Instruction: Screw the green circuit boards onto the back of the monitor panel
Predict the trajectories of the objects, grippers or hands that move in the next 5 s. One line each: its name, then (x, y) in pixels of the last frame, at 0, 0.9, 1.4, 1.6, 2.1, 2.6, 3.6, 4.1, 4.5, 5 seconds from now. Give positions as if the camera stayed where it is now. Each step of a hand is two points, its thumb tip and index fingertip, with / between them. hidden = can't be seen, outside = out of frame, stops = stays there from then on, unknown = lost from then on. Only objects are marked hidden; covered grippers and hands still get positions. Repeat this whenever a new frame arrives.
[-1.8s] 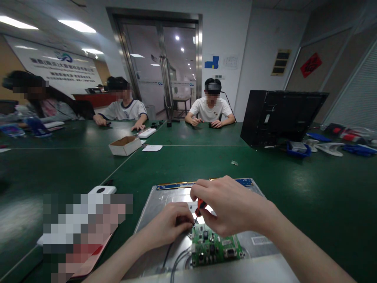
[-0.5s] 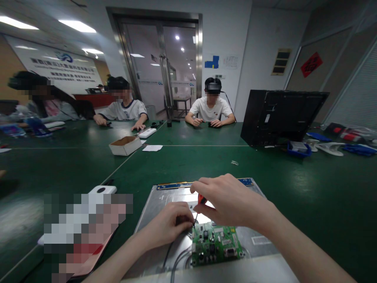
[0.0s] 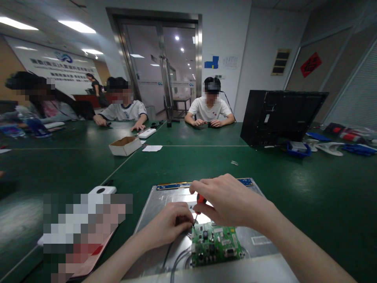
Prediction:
right hand: (197, 205)/(197, 200) (196, 207)/(199, 201) (197, 206)/(198, 200) (198, 210)/(199, 204) (197, 206)/(197, 199) (198, 205)/(196, 199) (201, 210)/(196, 204) (191, 210)/(198, 204) (194, 209)/(192, 205) (187, 207)/(197, 202)

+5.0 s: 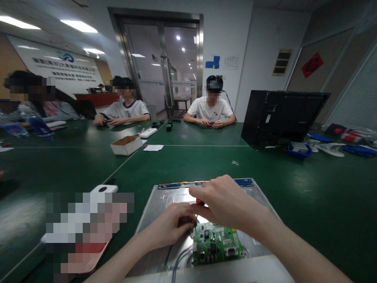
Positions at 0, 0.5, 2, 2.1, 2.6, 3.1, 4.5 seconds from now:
right hand: (189, 206)/(198, 201) (194, 203)/(197, 202) (192, 212)/(196, 203) (190, 210)/(195, 205) (190, 212)/(197, 204) (195, 211)/(194, 202) (197, 208)/(196, 201)

